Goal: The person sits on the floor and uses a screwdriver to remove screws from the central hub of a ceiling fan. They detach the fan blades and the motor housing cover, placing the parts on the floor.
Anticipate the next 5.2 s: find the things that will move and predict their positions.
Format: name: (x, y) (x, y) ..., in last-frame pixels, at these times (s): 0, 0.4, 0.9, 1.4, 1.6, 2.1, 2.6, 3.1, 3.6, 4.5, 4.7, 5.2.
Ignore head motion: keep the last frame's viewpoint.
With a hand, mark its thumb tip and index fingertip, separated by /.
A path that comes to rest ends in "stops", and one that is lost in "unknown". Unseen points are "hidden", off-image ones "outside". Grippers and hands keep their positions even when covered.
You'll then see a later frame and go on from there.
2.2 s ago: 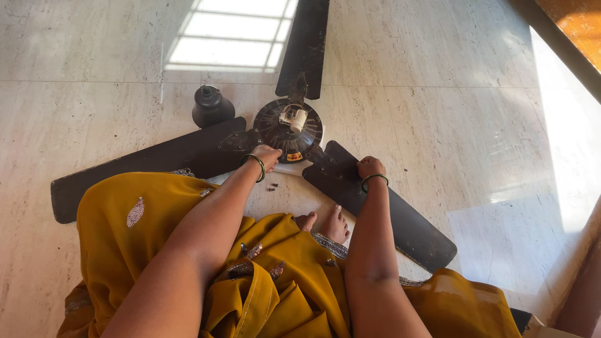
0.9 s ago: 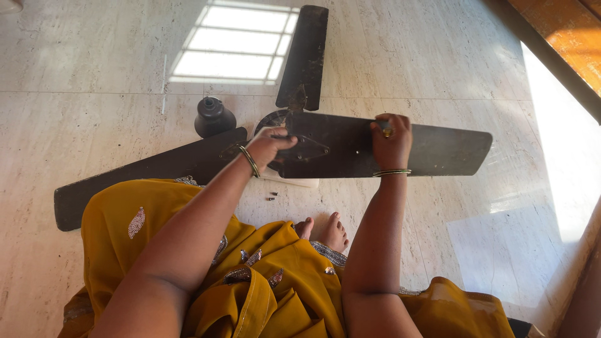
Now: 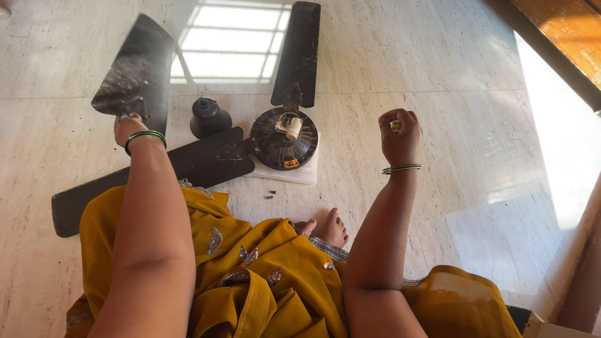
dark brown fan blade: (139, 69) (164, 73) (198, 82) (203, 90) (204, 91) (209, 91) (217, 85) stops
black bell-shaped fan cover: (209, 118) (209, 118) (209, 118) (209, 118) (209, 118) (209, 118) (209, 118) (209, 118) (209, 118) (251, 112) (247, 109) (244, 114)
yellow-handled screwdriver: (395, 125) (393, 129) (391, 134) (385, 135) (382, 138) (373, 142) (342, 159) hidden hidden hidden hidden hidden
left hand: (131, 115)/(131, 116) (142, 114)/(149, 115) (164, 120)/(158, 135) (157, 123)/(156, 133) (161, 122)/(153, 132) (165, 118)/(156, 118) (216, 142)/(207, 136) (218, 148)/(208, 134) (262, 160)/(254, 139) (250, 134)/(245, 114) (243, 132)/(238, 108) (242, 130)/(241, 109)
right hand: (383, 120)/(384, 120) (381, 124)/(381, 124) (377, 128)/(380, 129) (371, 132)/(375, 132) (369, 135)/(373, 135) (361, 141)/(365, 141) (332, 163)/(337, 162) (304, 173)/(307, 168) (308, 163)/(311, 153) (308, 167)/(310, 157) stops

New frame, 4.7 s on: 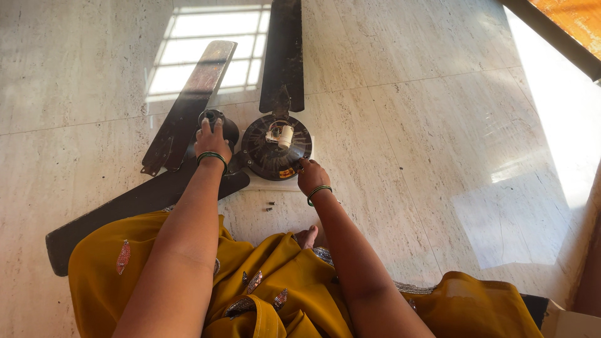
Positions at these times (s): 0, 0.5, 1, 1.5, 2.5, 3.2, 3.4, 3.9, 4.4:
black bell-shaped fan cover: (217, 129) (219, 133) (214, 134) (213, 131) (188, 134) stops
left hand: (227, 143)/(218, 118) (225, 140)/(221, 118) (216, 135)/(217, 123) (211, 134)/(209, 119) (192, 142)/(183, 122) (221, 138)/(211, 122) (246, 144)/(239, 131) (265, 160)/(255, 140) (276, 147)/(268, 126)

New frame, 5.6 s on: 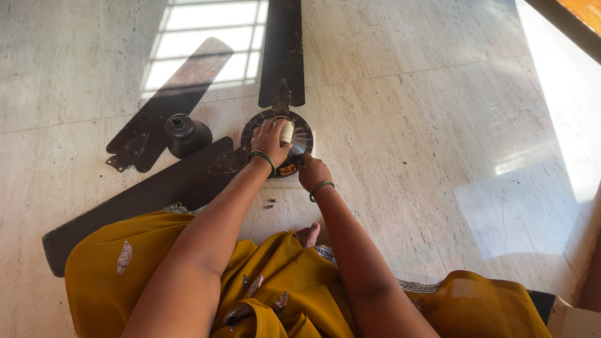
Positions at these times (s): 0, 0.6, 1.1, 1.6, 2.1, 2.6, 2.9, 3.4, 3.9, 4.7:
yellow-handled screwdriver: hidden hidden hidden (313, 165) (316, 177) (319, 187) (320, 192) (317, 198) stops
left hand: (289, 147)/(284, 121) (295, 138)/(271, 111) (291, 142)/(281, 125) (288, 148)/(282, 131) (285, 148)/(279, 132) (283, 152)/(278, 136) (281, 153)/(279, 138) (282, 153)/(279, 138) (286, 149)/(282, 138) (271, 124)/(265, 112)
right hand: (301, 167)/(303, 157) (301, 168)/(302, 157) (300, 169)/(302, 159) (304, 161)/(310, 151) (304, 151)/(313, 145) (304, 151)/(310, 156) (303, 155)/(308, 164) (301, 161)/(306, 173) stops

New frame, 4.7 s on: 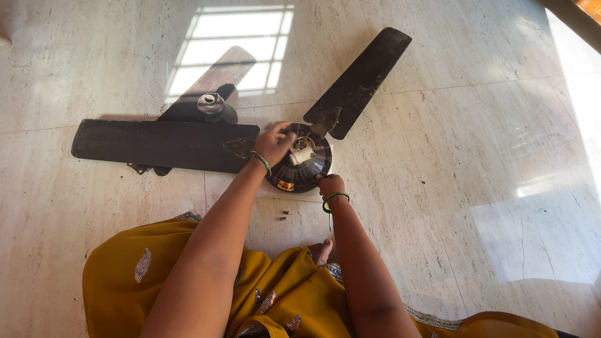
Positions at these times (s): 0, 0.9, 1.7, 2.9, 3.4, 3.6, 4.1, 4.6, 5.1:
ceiling fan motor with two blades: (297, 158) (290, 162) (289, 164) (287, 170) (287, 170) (287, 169) (286, 167) (291, 163) (287, 162)
left hand: (293, 135)/(289, 124) (220, 158)/(217, 158) (214, 167)/(208, 169) (175, 159)/(141, 138) (177, 175)/(146, 144) (189, 179)/(158, 152) (180, 163)/(163, 163) (196, 151)/(180, 149) (185, 129)/(172, 117)
right hand: (316, 175)/(320, 185) (321, 170)/(327, 166) (320, 167)/(323, 166) (322, 175)/(325, 170) (320, 178)/(324, 173) (319, 177)/(321, 176) (317, 178)/(321, 176) (318, 179)/(321, 180) (312, 184)/(314, 186)

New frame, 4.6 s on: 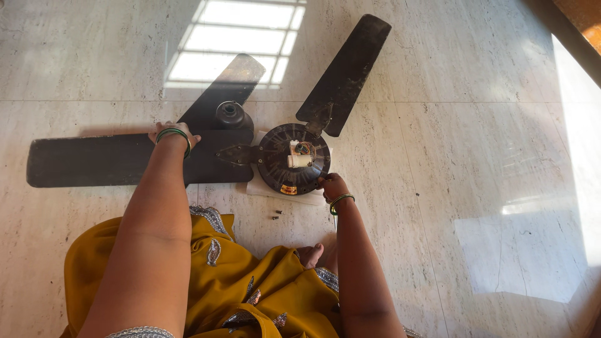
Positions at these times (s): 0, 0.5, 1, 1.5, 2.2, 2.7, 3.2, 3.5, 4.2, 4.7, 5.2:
black bell-shaped fan cover: (234, 118) (234, 118) (234, 118) (244, 78) (222, 146) (224, 168) stops
yellow-handled screwdriver: hidden (324, 219) (319, 218) (320, 223) (327, 213) (319, 216) (301, 218) (284, 219) (308, 220) (367, 190) (363, 161)
left hand: (199, 138)/(182, 135) (190, 114)/(177, 101) (198, 119)/(178, 123) (246, 99)/(242, 79) (217, 136)/(218, 127) (206, 168)/(206, 156) (268, 164)/(259, 151) (290, 175)/(267, 149) (287, 181)/(269, 151) (299, 192)/(288, 159) (290, 201)/(286, 163)
right hand: (319, 178)/(321, 179) (312, 183)/(315, 185) (309, 181)/(309, 186) (309, 184)/(308, 191) (320, 170)/(317, 186) (309, 177)/(307, 187) (300, 178)/(296, 187) (286, 183)/(284, 190) (292, 188)/(292, 191) (361, 181)/(365, 176) (375, 159)/(380, 154)

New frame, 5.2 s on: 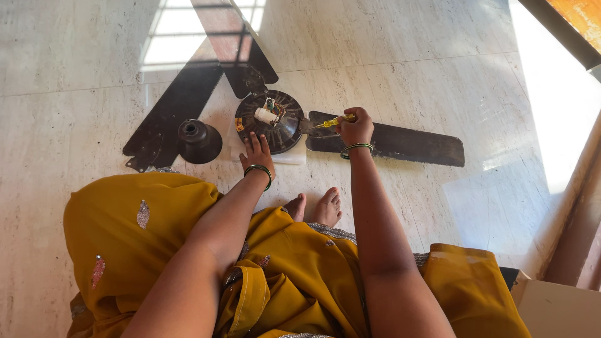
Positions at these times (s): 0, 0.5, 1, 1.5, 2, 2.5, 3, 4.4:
yellow-handled screwdriver: (331, 123) (323, 121) (316, 123) (309, 115) (315, 117) (314, 120) (314, 121) (308, 122)
left hand: (269, 169)/(261, 133) (265, 171)/(262, 134) (261, 171)/(267, 139) (260, 176)/(263, 146) (264, 173)/(264, 140) stops
right hand: (340, 119)/(345, 115) (331, 117)/(334, 113) (324, 121)/(321, 116) (311, 114)/(314, 108) (325, 117)/(322, 112) (324, 119)/(319, 115) (327, 123)/(318, 119) (315, 126)/(309, 113)

